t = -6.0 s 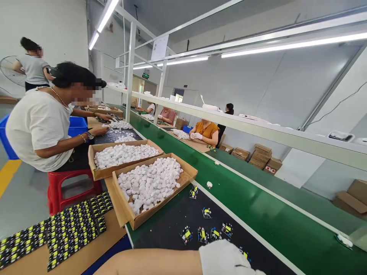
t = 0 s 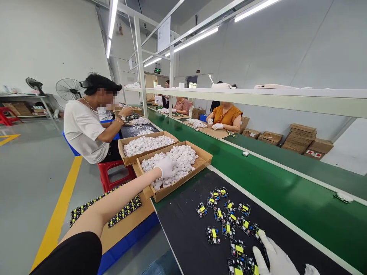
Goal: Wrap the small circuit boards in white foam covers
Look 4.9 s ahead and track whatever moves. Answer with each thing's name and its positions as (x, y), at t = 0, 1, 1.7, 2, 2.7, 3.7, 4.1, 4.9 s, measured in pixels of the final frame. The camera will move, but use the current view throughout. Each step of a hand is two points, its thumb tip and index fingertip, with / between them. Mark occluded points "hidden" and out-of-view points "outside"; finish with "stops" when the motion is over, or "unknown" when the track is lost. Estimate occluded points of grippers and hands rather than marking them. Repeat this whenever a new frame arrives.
left hand: (180, 166)/(178, 161) (176, 169)/(174, 165) (176, 170)/(174, 167) (177, 170)/(172, 171) (177, 167)/(171, 170) (177, 163)/(170, 167) (179, 171)/(172, 169) (176, 171)/(173, 169)

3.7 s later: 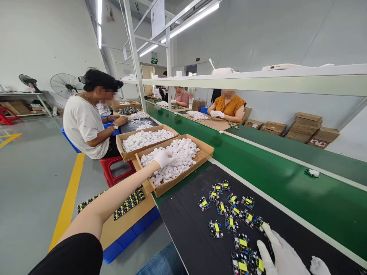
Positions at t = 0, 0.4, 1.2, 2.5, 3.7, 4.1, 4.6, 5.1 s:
handful of white foam covers: hidden hidden (173, 159) (173, 157) (174, 154) (241, 215) (259, 222) (215, 165)
left hand: (177, 157)/(170, 162) (179, 166)/(172, 163) (176, 165)/(173, 164) (175, 159)/(174, 156) (178, 155)/(177, 153) (247, 223)/(242, 214) (259, 229)/(261, 222) (223, 160)/(221, 165)
right hand: (263, 237)/(264, 224) (264, 238)/(264, 225) (263, 239)/(265, 225) (263, 237)/(264, 224) (263, 237)/(264, 224) (266, 244)/(264, 221) (276, 244)/(269, 231) (279, 232)/(279, 226)

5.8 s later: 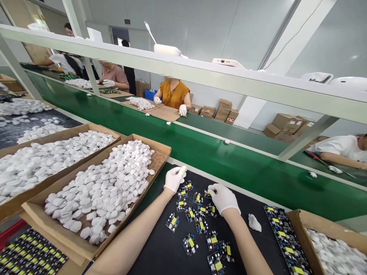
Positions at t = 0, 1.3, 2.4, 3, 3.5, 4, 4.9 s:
handful of white foam covers: (181, 174) (179, 172) (186, 176) (184, 176) (182, 177) (182, 177) (188, 180)
left hand: (187, 165)/(187, 172) (179, 161)/(183, 167) (187, 165)/(191, 173) (184, 163)/(188, 171) (181, 162)/(185, 169) (181, 161)/(185, 168) (190, 169)/(193, 172)
right hand: (211, 190)/(208, 190) (190, 184)/(186, 183) (187, 184)/(183, 181) (191, 179)/(188, 176) (183, 192)/(181, 194) (187, 192)/(183, 189) (190, 182)/(191, 183)

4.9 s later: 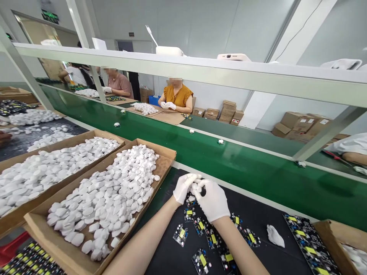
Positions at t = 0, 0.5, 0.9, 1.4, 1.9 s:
handful of white foam covers: (195, 186) (194, 187) (191, 184) (186, 179) (186, 179)
white foam cover: hidden (202, 186) (197, 196) (190, 213) (189, 214)
left hand: (197, 174)/(201, 177) (199, 180)/(200, 181) (194, 176)/(195, 176) (186, 168)/(185, 169) (185, 168)/(184, 169)
right hand: (197, 188)/(199, 190) (199, 183)/(202, 183) (206, 179)/(205, 179) (193, 213)/(189, 214) (194, 219)/(188, 218)

